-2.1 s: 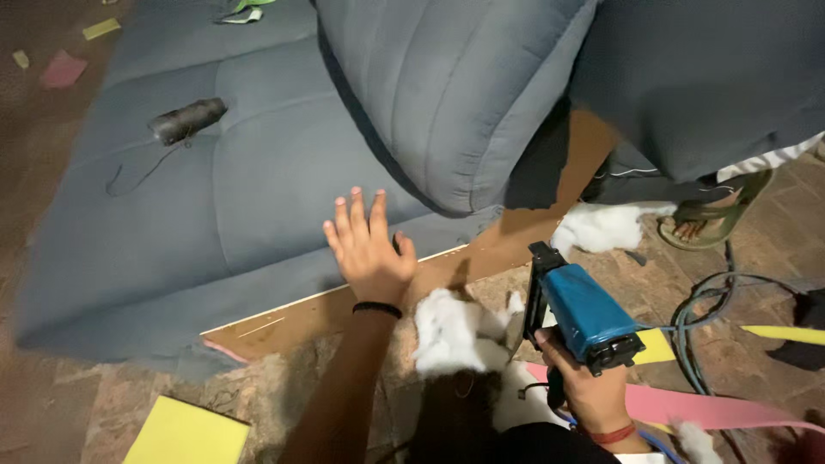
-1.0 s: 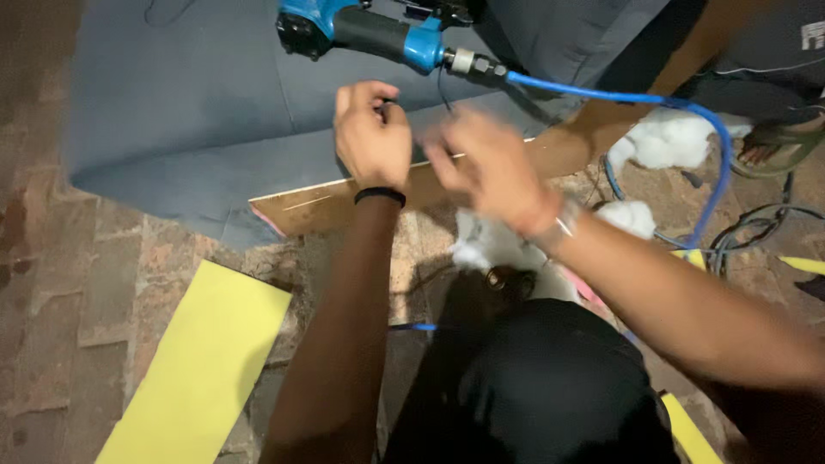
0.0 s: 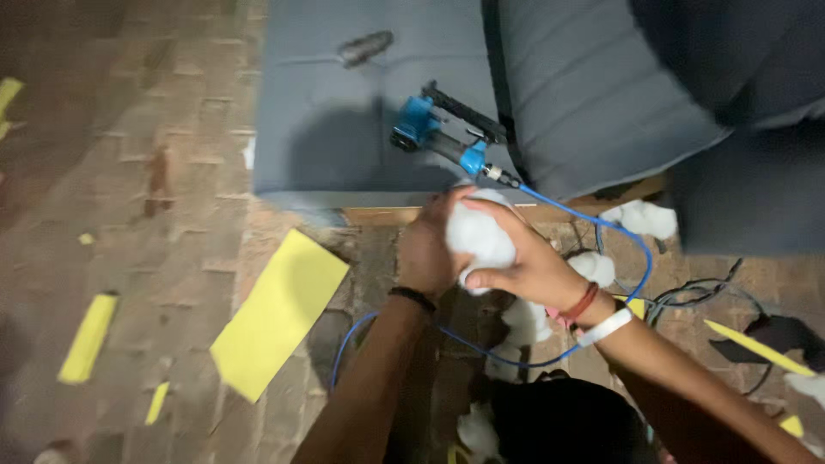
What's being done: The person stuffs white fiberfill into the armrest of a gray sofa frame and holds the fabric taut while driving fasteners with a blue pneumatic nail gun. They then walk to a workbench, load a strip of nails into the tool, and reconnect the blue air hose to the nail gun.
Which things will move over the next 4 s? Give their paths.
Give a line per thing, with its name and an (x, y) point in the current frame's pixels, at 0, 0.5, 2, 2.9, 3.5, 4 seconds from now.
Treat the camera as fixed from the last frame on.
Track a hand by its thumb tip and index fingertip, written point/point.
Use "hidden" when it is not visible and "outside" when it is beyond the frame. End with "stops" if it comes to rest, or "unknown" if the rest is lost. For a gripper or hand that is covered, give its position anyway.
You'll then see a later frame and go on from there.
clump of white fiberfill: (481, 237) (586, 343) (753, 160) (736, 113) (821, 69) (767, 92)
gray fabric armrest cover: (735, 193) (735, 193) (735, 193) (735, 193) (539, 177) (552, 161)
left hand: (470, 249)/(469, 192) (660, 354)/(649, 285) (651, 358)/(672, 353) outside outside outside
right hand: (478, 271)/(476, 212) (636, 302)/(604, 289) outside outside outside outside

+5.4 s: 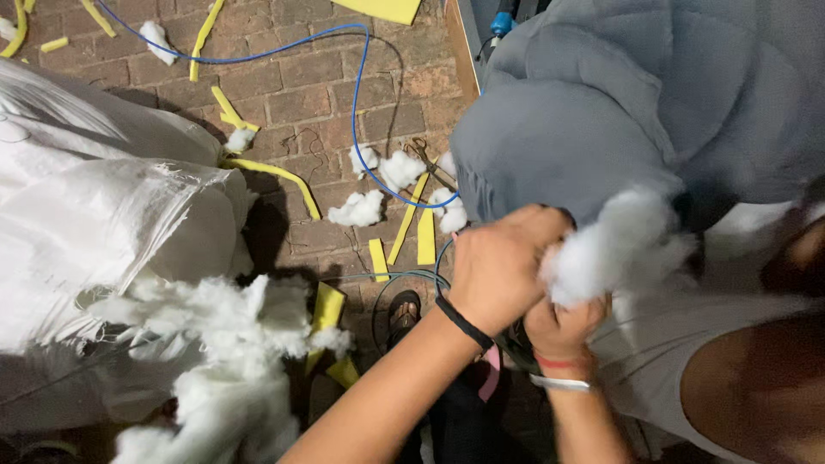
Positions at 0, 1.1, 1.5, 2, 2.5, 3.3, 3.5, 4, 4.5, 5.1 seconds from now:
clump of white fiberfill: (616, 245) (546, 248) (526, 249) (551, 247) hidden hidden hidden hidden hidden (581, 299)
gray fabric armrest cover: (554, 155) (561, 152) (565, 148) (568, 153) (571, 152) (566, 162) (568, 160) (566, 165) (571, 173) (575, 167)
left hand: (561, 255)/(559, 240) (553, 250)/(550, 236) (508, 213)/(514, 205) (521, 233)/(527, 220) (526, 245)/(531, 225) (511, 268)/(507, 252) (509, 272)/(505, 257) (506, 274)/(502, 257) (500, 271)/(496, 254) (537, 268)/(558, 247)
right hand: (535, 274)/(548, 258) (530, 248)/(528, 223) (504, 286)/(499, 273) (519, 277)/(509, 242) (514, 245)/(518, 228) (524, 256)/(521, 231) (526, 283)/(544, 245) (509, 288)/(519, 282) (509, 301)/(526, 278) (593, 329)/(599, 303)

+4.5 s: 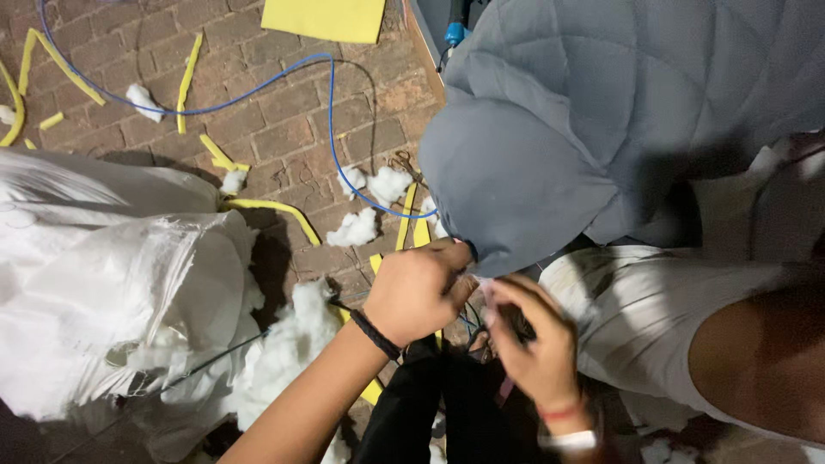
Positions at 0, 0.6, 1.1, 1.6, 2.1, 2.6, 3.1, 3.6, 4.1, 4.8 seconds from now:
clump of white fiberfill: hidden (561, 293) (555, 268) (534, 279) (497, 248) hidden hidden hidden hidden hidden
gray fabric armrest cover: (513, 183) (514, 176) (513, 182) (516, 162) (514, 179) (514, 195) stops
left hand: (468, 283)/(462, 267) (502, 275)/(517, 253) (486, 269)/(506, 253) (478, 218)/(474, 210) (494, 248)/(488, 237) (510, 298)/(516, 281) (509, 298)/(510, 283) (508, 287)/(507, 275) stops
right hand: (483, 310)/(494, 286) (576, 321)/(579, 295) (564, 287)/(567, 284) (567, 293)/(555, 267) (504, 245)/(499, 232) (493, 275)/(492, 258) (468, 270)/(466, 258) (456, 266)/(453, 258) (457, 309)/(476, 281) (470, 270)/(481, 262)

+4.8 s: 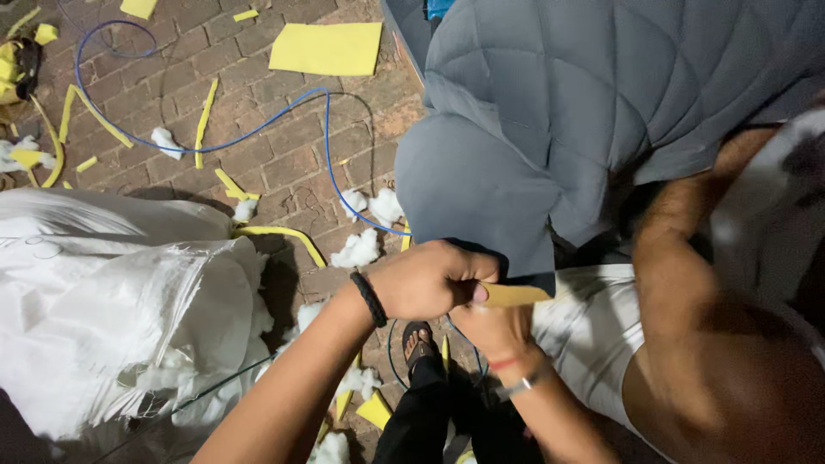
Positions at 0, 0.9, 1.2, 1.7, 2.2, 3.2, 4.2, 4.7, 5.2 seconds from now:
blue pneumatic nail gun: (438, 9) (438, 9) (438, 9) (438, 9) (438, 9) (438, 9) (438, 9) (437, 24) (449, 39)
gray fabric armrest cover: (480, 200) (465, 178) (461, 191) (469, 200) (471, 196) (483, 185) (442, 183) stops
left hand: (480, 293)/(476, 287) (489, 261)/(491, 255) (476, 281)/(485, 270) (486, 284)/(488, 284) (488, 294)/(505, 283) (447, 342)/(444, 324) (285, 190)/(292, 184) (312, 148)/(311, 137) (330, 178)/(334, 172)
right hand: (454, 285)/(465, 277) (467, 228)/(478, 226) (463, 273)/(478, 259) (569, 213)/(520, 203) (555, 202)/(542, 207) (575, 195)/(559, 188) (349, 159)/(348, 161) (423, 81)/(448, 57) (452, 77)/(479, 47)

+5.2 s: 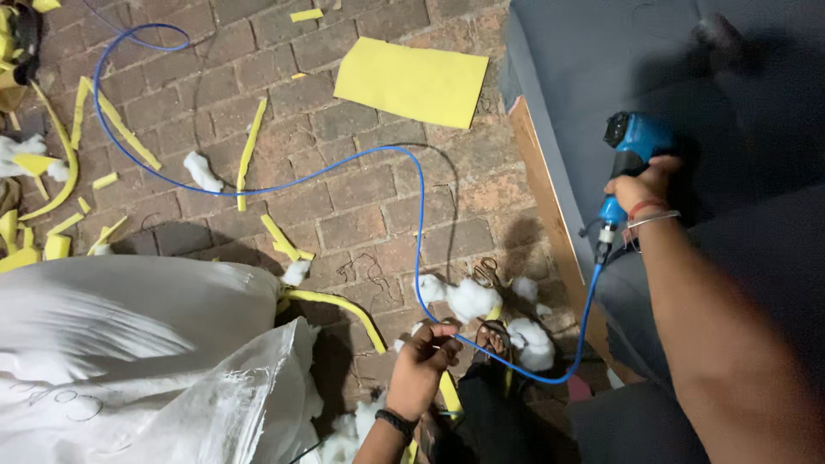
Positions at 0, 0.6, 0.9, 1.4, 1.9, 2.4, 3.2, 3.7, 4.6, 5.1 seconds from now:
blue pneumatic nail gun: (635, 161) (453, 321) outside outside outside outside outside outside outside outside
blue air hose: (402, 150) (262, 240) (318, 369) (404, 400) (510, 439) (524, 422) (518, 374) (517, 369) (515, 406) (486, 435)
gray fabric armrest cover: (632, 425) (632, 425) (632, 425) (632, 425) (668, 438) (618, 388) (633, 379) (648, 381) (657, 392) outside
left hand: (451, 347)/(454, 332) (419, 407)/(415, 393) outside outside outside outside outside/(725, 449) (741, 453)/(732, 418) (731, 442)/(696, 410) outside
right hand: (608, 187)/(657, 155) (445, 272)/(451, 285) outside outside outside outside outside outside outside outside

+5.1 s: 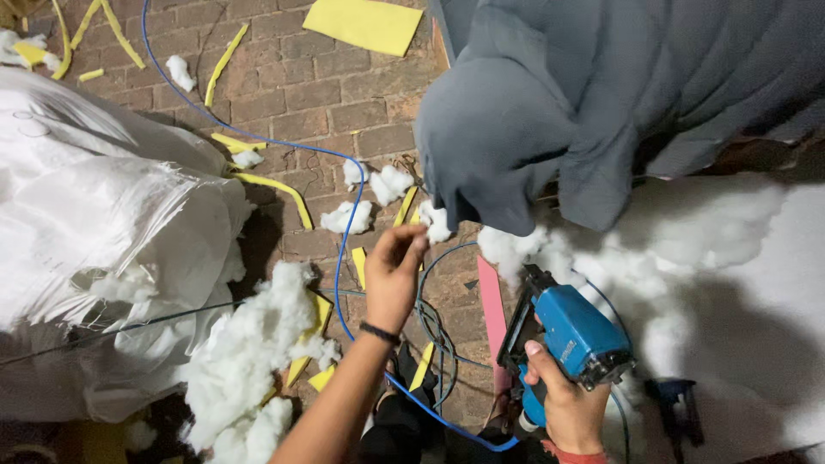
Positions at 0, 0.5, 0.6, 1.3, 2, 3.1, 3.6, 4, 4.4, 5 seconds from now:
blue pneumatic nail gun: (570, 338) (560, 328) (562, 331) (569, 301) (567, 285) (505, 220) (570, 262) (580, 258) (569, 261) (552, 299)
blue air hose: (358, 165) (337, 138) (349, 145) (352, 140) (349, 134) (362, 159) (355, 186) (372, 174) (361, 189) (396, 205)
gray fabric armrest cover: (492, 142) (500, 145) (505, 150) (504, 146) (510, 142) (519, 97) (503, 113) (509, 80) (506, 74) (462, 117)
left hand: (425, 237)/(423, 228) (492, 212)/(470, 206) (496, 210)/(483, 206) (485, 212)/(473, 217) (479, 205)/(476, 213) (462, 156)/(470, 165) (496, 187)/(501, 156) (501, 140)/(498, 139) (498, 152)/(490, 129) (480, 154)/(469, 116)
right hand: (529, 344)/(543, 320) (513, 325)/(521, 322) (516, 331)/(516, 341) (527, 314)/(525, 315) (524, 301)/(526, 262) (478, 222)/(487, 213) (529, 263)/(544, 232) (538, 259)/(552, 224) (555, 268)/(546, 230) (538, 307)/(539, 268)

